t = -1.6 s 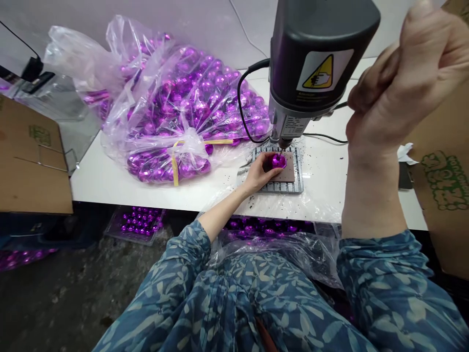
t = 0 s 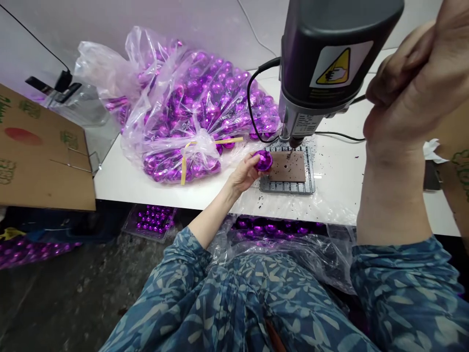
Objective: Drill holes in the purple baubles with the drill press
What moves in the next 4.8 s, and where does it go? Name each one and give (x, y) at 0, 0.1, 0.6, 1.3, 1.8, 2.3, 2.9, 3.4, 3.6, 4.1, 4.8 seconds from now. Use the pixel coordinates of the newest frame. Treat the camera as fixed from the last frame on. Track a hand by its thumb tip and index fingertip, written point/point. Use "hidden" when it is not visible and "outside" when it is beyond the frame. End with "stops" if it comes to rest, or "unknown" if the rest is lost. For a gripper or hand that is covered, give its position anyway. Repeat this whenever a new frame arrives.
drill press feed lever: (360, 98) (360, 98) (361, 99) (363, 101) (362, 101) (360, 102) (352, 111) (349, 116) (349, 118) (353, 111) (360, 97)
purple bauble: (263, 161) (264, 159) (269, 163) (281, 160) (287, 162) (287, 161) (288, 162) (288, 162) (289, 162) (289, 161) hidden
left hand: (259, 150)/(263, 151) (260, 150)/(265, 150) (270, 164)/(266, 154) (284, 164)/(278, 153) (293, 168)/(287, 153) (293, 168)/(287, 153) (293, 169)/(289, 153) (293, 169)/(289, 153) (293, 168)/(289, 153) (294, 168)/(288, 154) (239, 144)/(242, 145)

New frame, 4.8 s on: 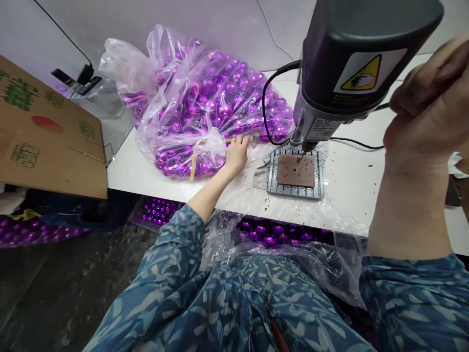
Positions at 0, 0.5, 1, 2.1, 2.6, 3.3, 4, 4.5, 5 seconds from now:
drill press feed lever: (383, 107) (384, 107) (382, 110) (378, 118) (369, 126) (381, 109) stops
magenta bauble: hidden (240, 137) (273, 159) (298, 166) (298, 166) (295, 168) hidden hidden hidden
purple bauble: hidden hidden hidden hidden hidden hidden hidden (264, 157) (286, 162)
left hand: (249, 146)/(252, 146) (242, 136)/(236, 127) (274, 158)/(271, 149) (302, 175)/(298, 159) (304, 175)/(297, 159) (300, 177)/(294, 163) (244, 147)/(247, 140) (267, 153)/(263, 152) (288, 158)/(283, 154)
right hand: outside/(454, 84) outside/(447, 84) outside/(445, 82) outside/(439, 124) (410, 137)/(402, 157) outside/(451, 80) unknown

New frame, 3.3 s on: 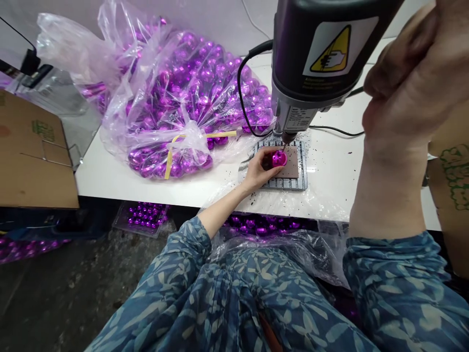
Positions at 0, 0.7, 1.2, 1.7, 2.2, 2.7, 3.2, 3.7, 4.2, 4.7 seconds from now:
drill press feed lever: (357, 91) (357, 90) (358, 90) (357, 92) (358, 92) (349, 106) (344, 111) (343, 116) (358, 88) (360, 87)
purple bauble: hidden hidden (247, 149) (270, 153) (281, 158) (281, 157) (282, 157) (282, 157) (262, 217) hidden
left hand: (284, 168)/(277, 154) (227, 139)/(230, 132) (249, 145)/(245, 144) (271, 148)/(267, 145) (284, 166)/(279, 150) (285, 165)/(281, 149) (285, 165)/(281, 150) (286, 165)/(281, 150) (276, 220)/(268, 204) (241, 133)/(242, 130)

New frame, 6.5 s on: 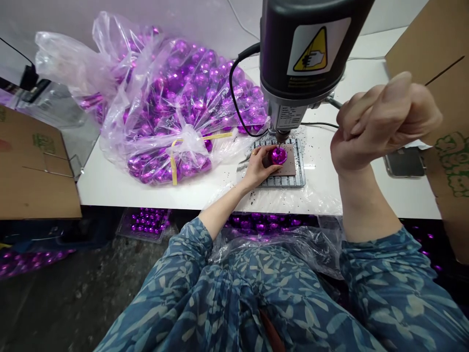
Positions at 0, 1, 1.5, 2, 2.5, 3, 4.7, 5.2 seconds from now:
drill press feed lever: (335, 104) (343, 87) (343, 85) (342, 87) (341, 89) (338, 94) hidden hidden
purple bauble: (278, 155) (256, 236) hidden hidden hidden hidden hidden hidden
purple bauble: hidden hidden (244, 122) (250, 152) (274, 153) (279, 155) hidden hidden
left hand: (281, 166)/(276, 147) (259, 207)/(258, 200) (254, 124)/(246, 117) (248, 151)/(244, 145) (274, 155)/(269, 146) (283, 162)/(277, 148) (245, 202)/(249, 198) (213, 146)/(216, 140)
right hand: (395, 84)/(381, 125) outside/(398, 50) outside/(390, 47) unknown

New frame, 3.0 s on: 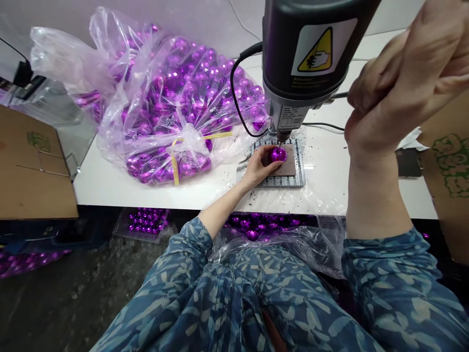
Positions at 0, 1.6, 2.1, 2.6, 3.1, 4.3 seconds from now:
drill press feed lever: (341, 95) hidden hidden (349, 82) (347, 84) (341, 97)
purple bauble: hidden hidden hidden (249, 147) (267, 150) (279, 155)
left hand: (283, 162)/(277, 148) (245, 202)/(249, 198) (212, 145)/(215, 139) (240, 137)/(245, 138) (271, 156)/(264, 143) (281, 166)/(278, 147)

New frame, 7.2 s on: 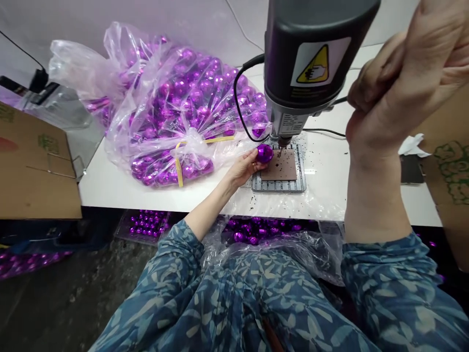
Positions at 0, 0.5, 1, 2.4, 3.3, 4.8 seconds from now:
drill press feed lever: hidden (342, 102) (342, 102) (335, 117) (346, 91) (345, 97)
purple bauble: (265, 154) (270, 156) (278, 161) (280, 161) hidden hidden
purple bauble: hidden hidden hidden hidden (252, 126) (280, 161)
left hand: (261, 148)/(264, 150) (274, 162)/(267, 149) (283, 169)/(276, 153) (285, 168)/(277, 154) (262, 126)/(256, 123) (284, 170)/(277, 152)

